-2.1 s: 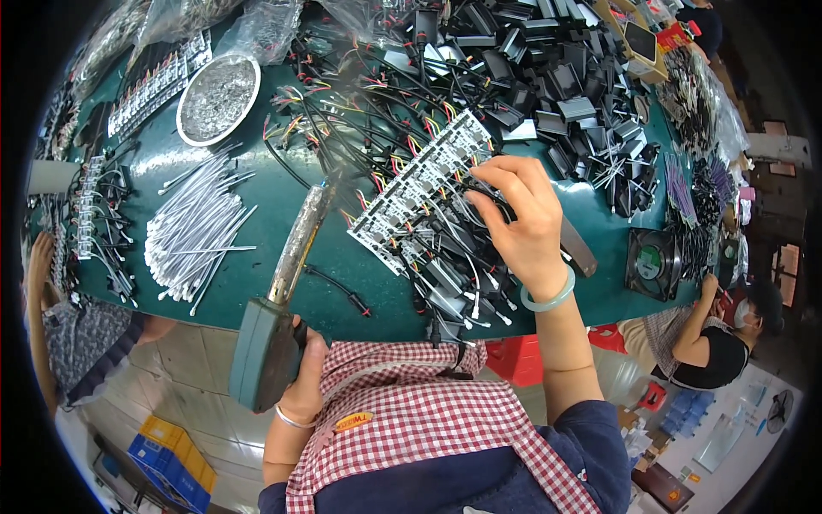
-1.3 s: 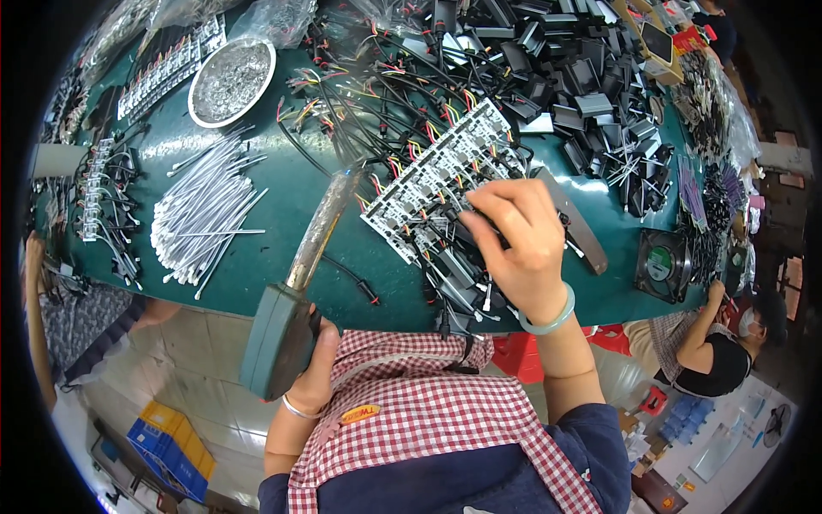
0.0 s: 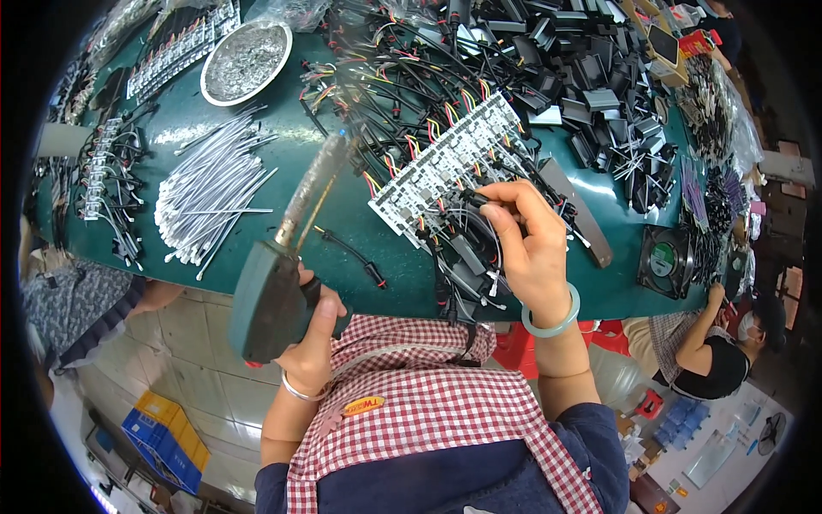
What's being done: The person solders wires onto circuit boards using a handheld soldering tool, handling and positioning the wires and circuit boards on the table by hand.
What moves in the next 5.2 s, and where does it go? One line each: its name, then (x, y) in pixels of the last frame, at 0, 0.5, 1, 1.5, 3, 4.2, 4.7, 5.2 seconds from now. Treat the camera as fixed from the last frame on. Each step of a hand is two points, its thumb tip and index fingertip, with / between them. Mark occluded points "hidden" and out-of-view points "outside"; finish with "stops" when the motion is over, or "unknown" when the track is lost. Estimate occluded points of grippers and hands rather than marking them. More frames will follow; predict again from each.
green soldering gun: (271, 290) (300, 239) (294, 222) (282, 217) (279, 220) (276, 209) (231, 241) (221, 280)
wired circuit board strip: (444, 157) (431, 175) (425, 177) (426, 186) (424, 179) (441, 173) (580, 42) (622, 49)
left hand: (332, 300)/(303, 264) (369, 263)/(320, 210) (363, 245)/(317, 204) (350, 238)/(303, 201) (347, 236)/(303, 203) (343, 219)/(311, 191) (307, 241)/(244, 207) (284, 279)/(230, 254)
right hand: (488, 209)/(486, 198) (468, 238)/(472, 220) (459, 245)/(466, 229) (449, 265)/(455, 244) (511, 158)/(512, 125) (525, 154)/(521, 122) (636, 101)/(618, 83) (655, 120)/(650, 100)

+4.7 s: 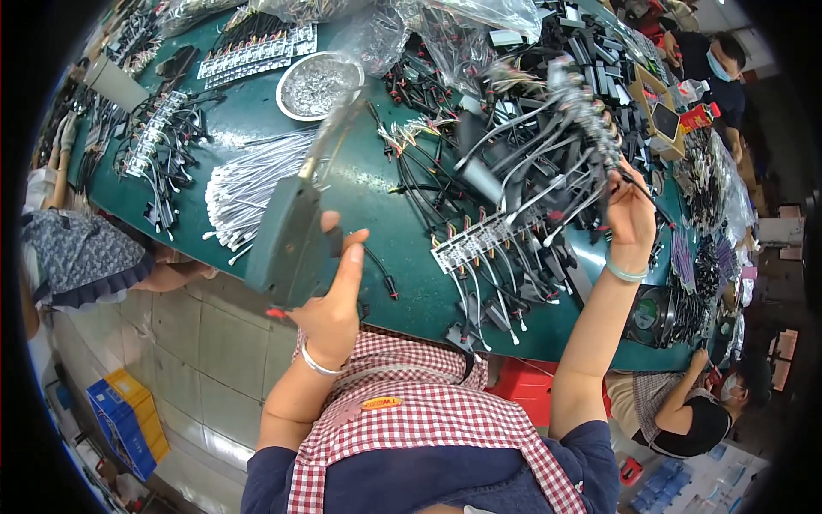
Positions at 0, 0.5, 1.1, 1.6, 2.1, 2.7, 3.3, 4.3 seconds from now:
green soldering gun: (289, 231) (268, 264) (271, 272) (239, 286) (238, 291) (289, 255) (254, 325) (342, 242)
wired circuit board strip: (591, 118) (624, 125) (678, 113) (650, 191) (393, 241) (377, 246) (669, 235) (432, 250)
left hand: (353, 249)/(309, 207) (325, 276)/(286, 242) (323, 280)/(289, 248) (296, 292)/(256, 263) (291, 308)/(255, 270) (339, 295)/(315, 236) (321, 357)/(295, 314) (378, 298)/(370, 246)
right hand: (630, 171)/(617, 156) (645, 188)/(643, 170) (685, 182)/(684, 162) (621, 301)/(625, 255) (382, 312)/(379, 284) (365, 322)/(365, 302) (594, 302)/(600, 265) (491, 280)/(491, 269)

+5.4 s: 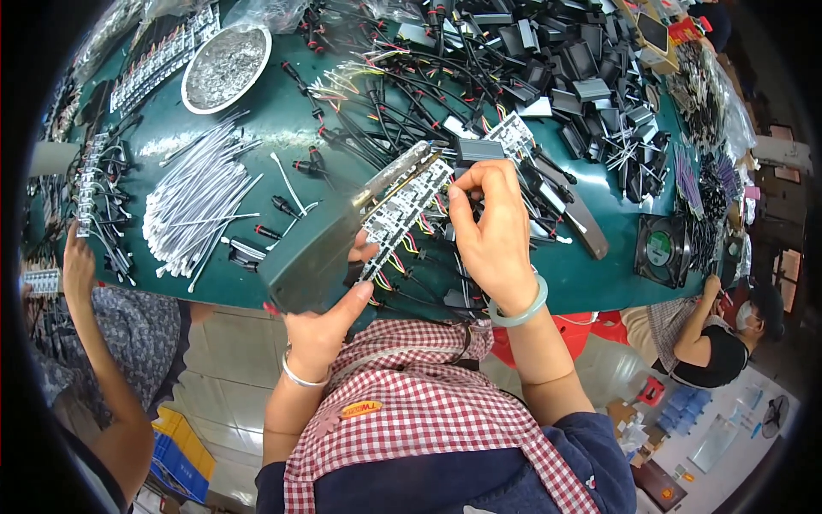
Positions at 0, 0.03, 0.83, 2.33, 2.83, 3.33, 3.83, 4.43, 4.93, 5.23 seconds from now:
green soldering gun: (317, 249) (314, 253) (351, 305) (342, 311) (339, 312) (325, 320) (303, 257) (310, 276) (307, 271) (295, 273)
left hand: (368, 287)/(346, 238) (367, 292)/(345, 245) (366, 318)/(362, 295) (357, 325)/(356, 300) (356, 322)/(353, 299) (348, 327)/(343, 303) (355, 300)/(333, 247) (362, 306)/(346, 264) (360, 305)/(343, 263) (348, 309)/(326, 264)
right hand: (454, 193)/(466, 186) (454, 193)/(466, 187) (451, 197)/(465, 190) (450, 198)/(462, 191) (450, 197)/(463, 190) (450, 197)/(462, 190) (455, 196)/(463, 192) (460, 207)/(468, 196) (457, 207)/(465, 200) (476, 167)/(467, 168)

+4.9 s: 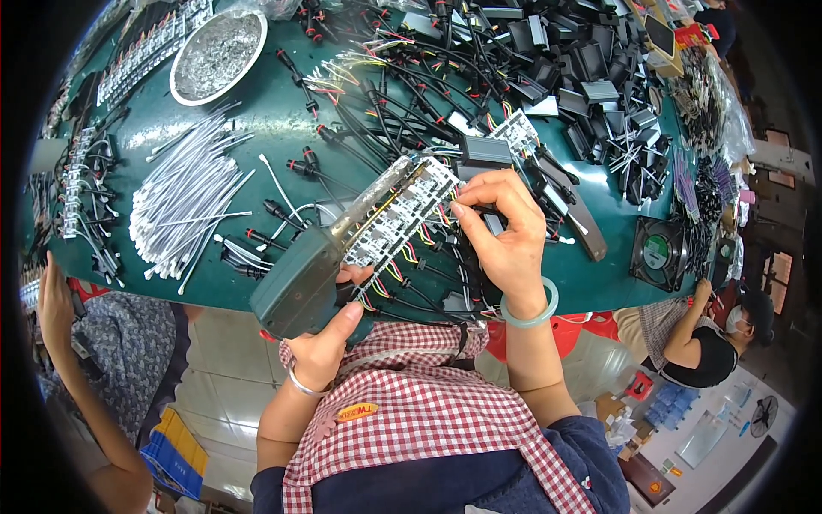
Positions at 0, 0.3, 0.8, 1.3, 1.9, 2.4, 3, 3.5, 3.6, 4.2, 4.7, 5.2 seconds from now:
green soldering gun: (302, 275) (289, 278) (264, 374) (239, 421) (225, 405) (254, 411) (262, 427) (361, 283) (393, 243) (428, 228) (427, 232) (433, 234)
wired circuit board strip: (403, 220) (396, 214) (394, 220) (418, 210) stops
wired circuit board strip: (74, 181) (74, 181) (74, 181) (74, 181) (86, 168) hidden (453, 234) (486, 277) (498, 277) (488, 230) stops
left hand: (357, 309)/(339, 266) (345, 314)/(322, 267) (304, 384)/(279, 353) (253, 406)/(238, 398) (246, 395)/(224, 383) (275, 399)/(250, 388) (307, 410)/(276, 402) (418, 343)/(417, 279) (443, 306)/(447, 246) (475, 276)/(456, 207) (476, 279)/(459, 211) (480, 282)/(470, 223)
right hand: (457, 208)/(465, 200) (477, 167)/(467, 166) (467, 148)/(463, 139) (87, 139)/(88, 126) (103, 165)/(85, 148) unknown

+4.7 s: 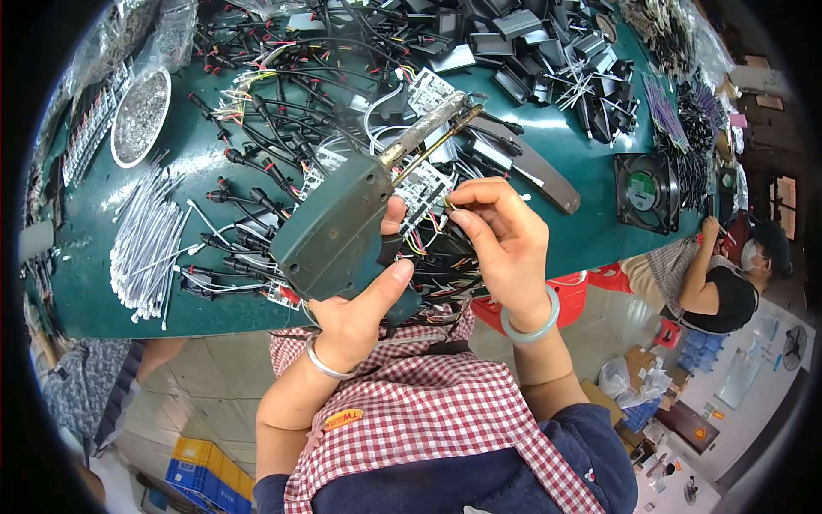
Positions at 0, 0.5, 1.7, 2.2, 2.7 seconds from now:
left hand: (405, 265)/(370, 193) (410, 267)/(383, 203) stops

